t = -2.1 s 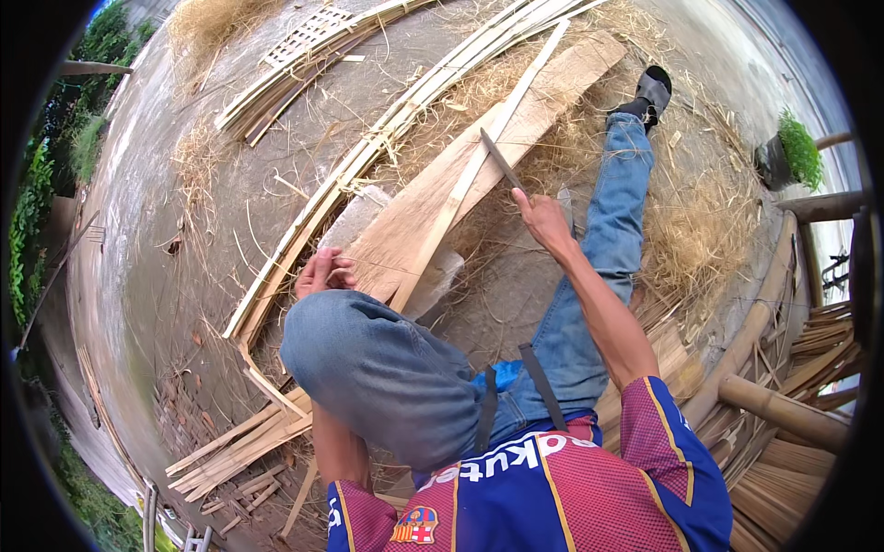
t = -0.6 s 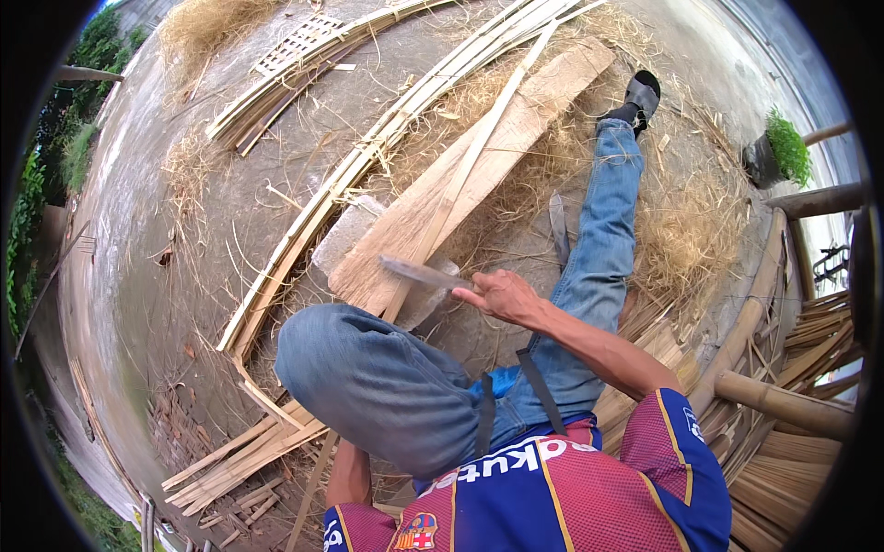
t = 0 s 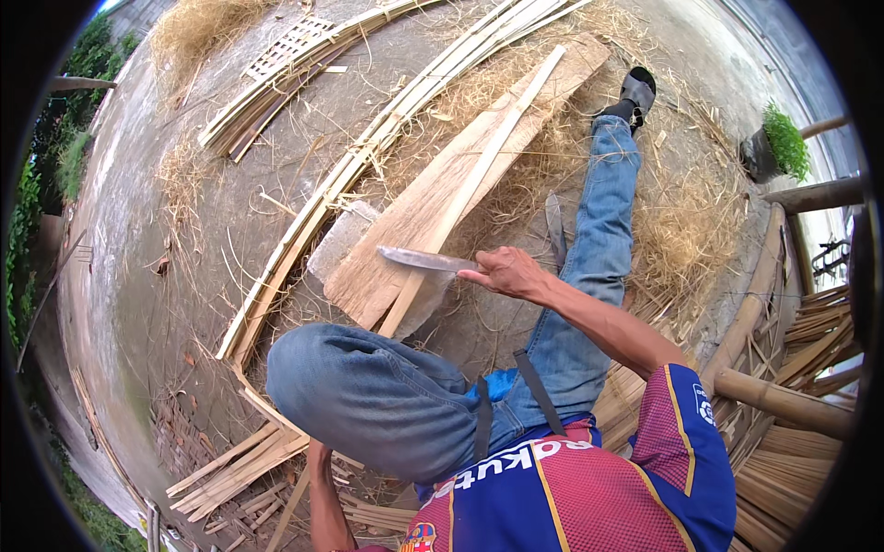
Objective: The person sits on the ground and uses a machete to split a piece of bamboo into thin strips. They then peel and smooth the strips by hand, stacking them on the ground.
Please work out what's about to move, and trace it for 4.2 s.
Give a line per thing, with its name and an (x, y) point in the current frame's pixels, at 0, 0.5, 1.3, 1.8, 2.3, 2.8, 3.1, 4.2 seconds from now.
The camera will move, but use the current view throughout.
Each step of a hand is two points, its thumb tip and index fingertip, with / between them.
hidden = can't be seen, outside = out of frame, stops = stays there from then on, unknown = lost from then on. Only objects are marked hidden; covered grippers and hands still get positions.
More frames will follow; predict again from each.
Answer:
machete: (442, 264) (457, 232) (503, 170) (509, 161) (519, 156) (457, 224) (478, 172) (435, 263)
bamboo strip with one dark side: (418, 276) (416, 260) (404, 277) (396, 285) (392, 279) (415, 257) (396, 282) (399, 282)
left hand: (341, 419)/(336, 407) (367, 361)/(364, 359) (329, 422)/(330, 430) (318, 437)/(319, 459) (316, 431)/(320, 453) (362, 375)/(355, 371) (348, 443)/(338, 433) (344, 414)/(342, 408)
right hand: (471, 250)/(500, 257) (473, 251)/(501, 265) (501, 203)/(523, 220) (511, 190)/(534, 206) (524, 174)/(541, 201) (476, 241)/(505, 249) (489, 190)/(511, 203) (463, 260)/(491, 256)

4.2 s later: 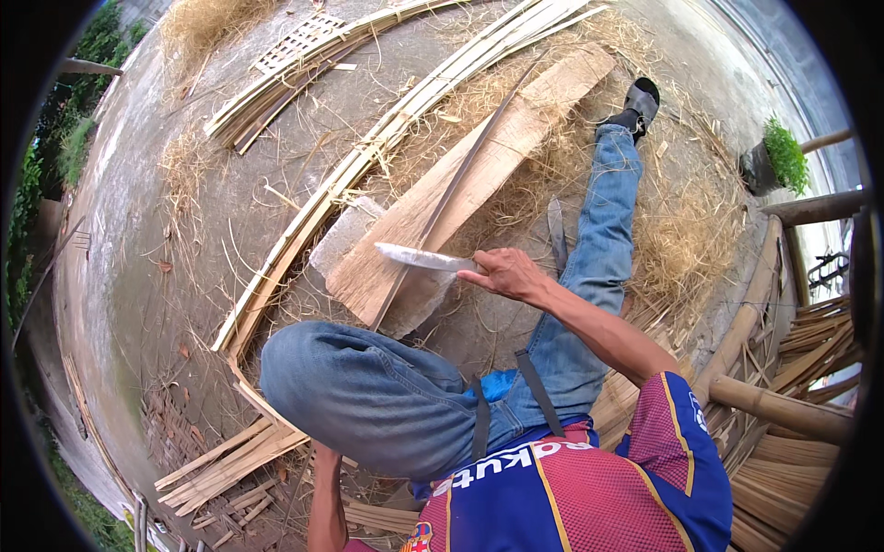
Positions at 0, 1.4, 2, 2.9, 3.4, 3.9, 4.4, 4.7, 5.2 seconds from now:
machete: (438, 262) (442, 302) (455, 216) (479, 233) (486, 188) (487, 184) (434, 324) (459, 262) (460, 238)
bamboo strip with one dark side: (401, 280) (397, 273) (395, 284) (402, 300) (400, 302) (399, 309) stops
left hand: (340, 410)/(338, 405) (364, 393)/(359, 393) (343, 425)/(340, 430) (370, 385)/(362, 373) (362, 405)/(354, 394) (354, 416)/(347, 405) (382, 367)/(374, 354) stops
right hand: (467, 260)/(494, 257) (468, 310)/(498, 293) (476, 228)/(509, 233) (489, 264)/(519, 271) (502, 205)/(529, 224) (504, 200)/(529, 216) (462, 316)/(488, 316) (479, 284)/(503, 293) (480, 255)/(510, 256)

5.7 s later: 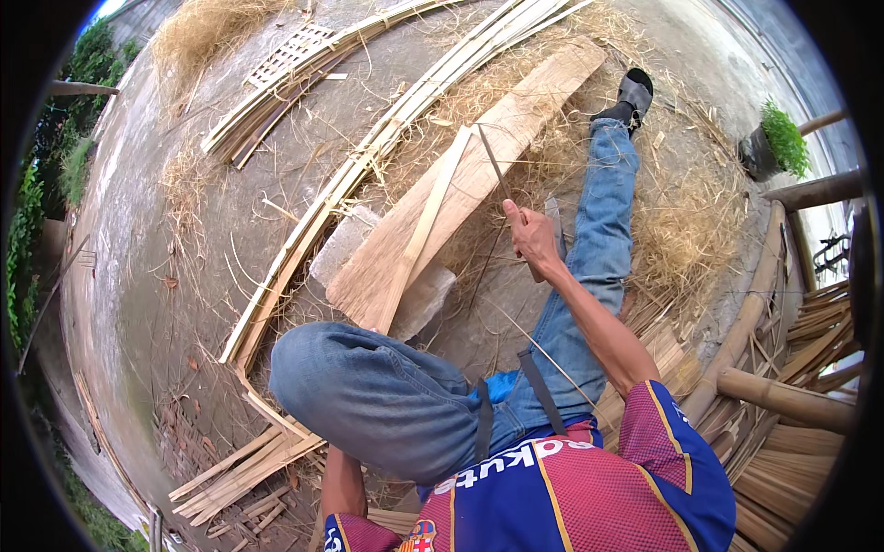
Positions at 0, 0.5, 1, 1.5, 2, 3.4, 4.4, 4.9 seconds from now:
machete: (500, 177) (437, 291) (526, 161) (461, 252) (505, 192) (520, 209) (541, 226) (485, 255)
bamboo strip with one dark side: (391, 306) (393, 308) (399, 316) (392, 320) (372, 313) hidden hidden hidden
left hand: (379, 370)/(372, 357) (375, 376)/(369, 364) (364, 388)/(358, 376) (351, 403)/(346, 392) (332, 402)/(332, 390) (340, 436)/(344, 440) (283, 439)/(284, 441) (196, 270)/(217, 269)
right hand: (507, 203)/(520, 235) (464, 301)/(495, 294) (526, 181)/(547, 211) (482, 267)/(510, 267) (515, 213)/(535, 234) (524, 235)/(551, 242) (529, 247)/(541, 256) (494, 285)/(509, 289)

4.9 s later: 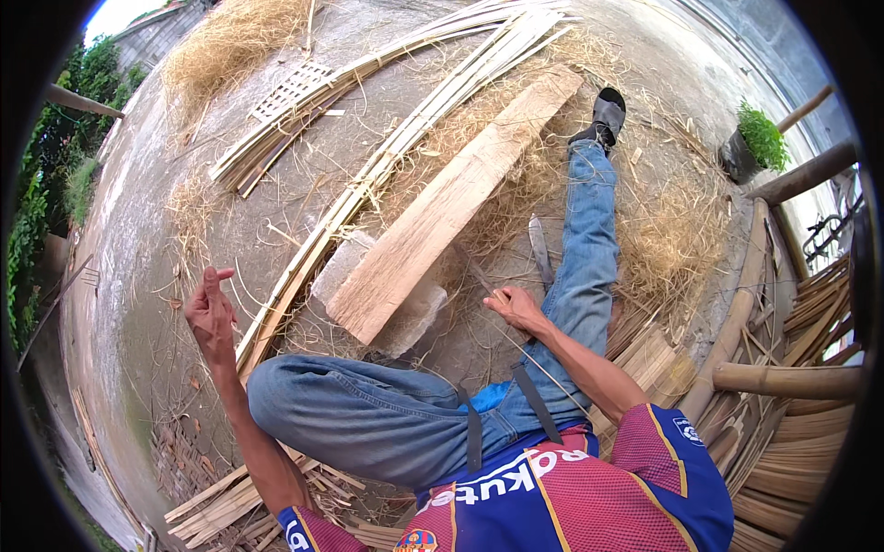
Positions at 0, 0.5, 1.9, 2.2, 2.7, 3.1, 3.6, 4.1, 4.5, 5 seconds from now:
machete: (478, 275) (529, 253) (500, 295) (503, 296) (503, 304) (492, 307) (480, 314) (481, 372) hidden hidden
left hand: (211, 272)/(229, 275) (327, 298)/(320, 292) (301, 265)/(298, 255) (299, 266)/(297, 256) (289, 269)/(284, 263) (284, 272)/(281, 269) (280, 282)/(275, 281) (297, 282)/(293, 277) (318, 293)/(314, 282) (260, 399)/(257, 403)
right hand: (486, 301)/(501, 306) (521, 257)/(514, 272) (485, 322)/(498, 322) (494, 331)/(503, 325) (499, 332)/(509, 327) (488, 330)/(499, 323) (462, 350)/(482, 349) (402, 260)/(419, 270) (362, 258)/(375, 257) (340, 301)/(344, 286)

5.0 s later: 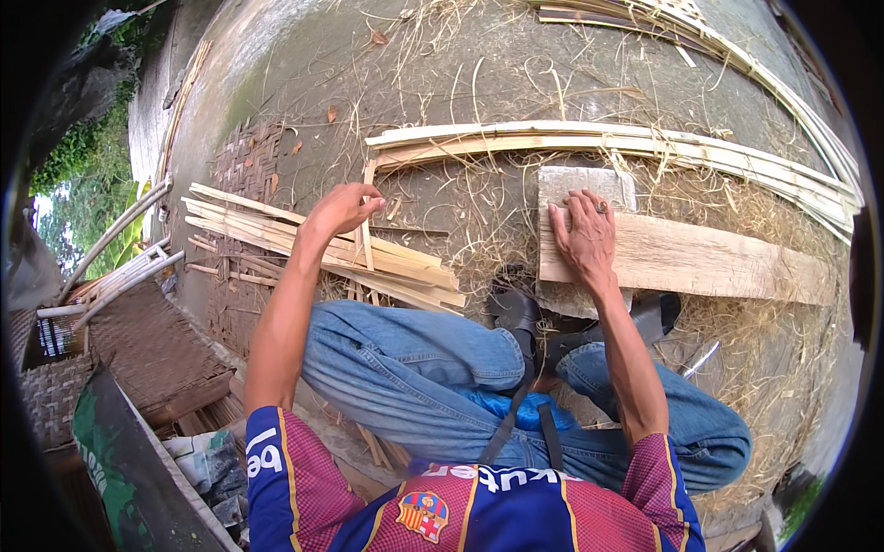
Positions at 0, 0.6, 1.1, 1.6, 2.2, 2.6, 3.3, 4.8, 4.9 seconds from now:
small bunch of bamboo strips: (329, 258) (329, 258) (330, 268) (302, 167) (424, 228) (437, 239) (454, 250) stops
left hand: (383, 203)/(376, 199) (359, 261)/(365, 282) (345, 265)/(348, 268) (269, 154)/(289, 173) (500, 202)/(514, 214) (493, 239)/(507, 238) (507, 252)/(512, 246) (475, 252)/(495, 250) (477, 251)/(497, 250)
right hand: (553, 210)/(568, 201) (564, 208)/(577, 214) (562, 207)/(576, 214) (595, 179)/(591, 179) (539, 229)/(557, 219) (545, 235)/(558, 233) (560, 264)/(578, 237) (576, 266)/(598, 259) (578, 269)/(600, 254)

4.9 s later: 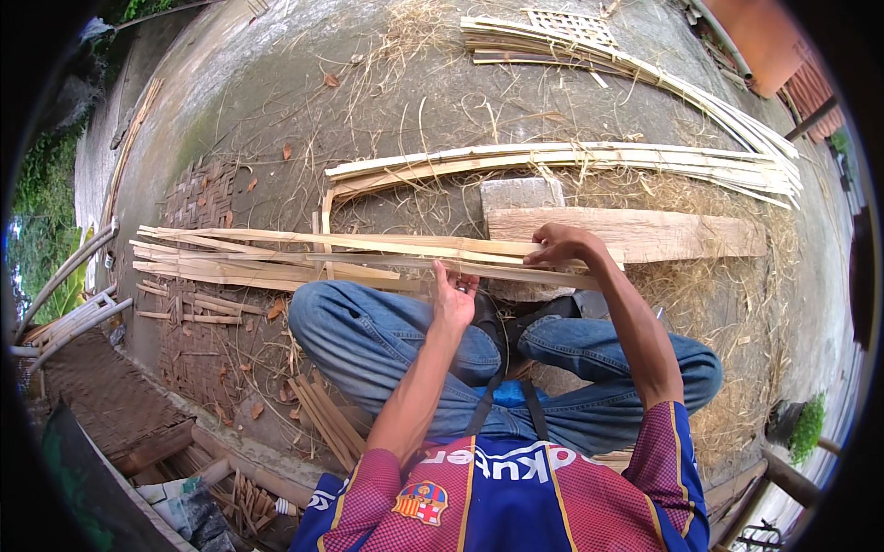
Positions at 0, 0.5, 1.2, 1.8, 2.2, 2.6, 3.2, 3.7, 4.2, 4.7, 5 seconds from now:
small bunch of bamboo strips: (417, 254) (419, 255) (421, 254) (423, 257) (424, 253) (405, 238) (399, 238) (410, 234) (414, 245) (377, 224) (387, 207)
left hand: (433, 260)/(450, 259) (438, 259)/(448, 260) (431, 260)/(440, 255) (439, 254)/(455, 268) (443, 246)/(450, 285) (350, 236)/(385, 218) (366, 230)/(386, 237) (335, 245)/(352, 241) (240, 83)/(256, 97) (306, 204)/(337, 209) (328, 186)/(350, 191)
right hand: (524, 262)/(540, 250) (528, 267)/(536, 256) (528, 253)/(532, 253) (520, 276)/(531, 270) (522, 279)/(541, 268) (588, 265)/(605, 248) (630, 261)/(660, 255) (657, 264)/(687, 261) (658, 277)/(686, 274) (694, 264)/(718, 256) (705, 267)/(726, 264)

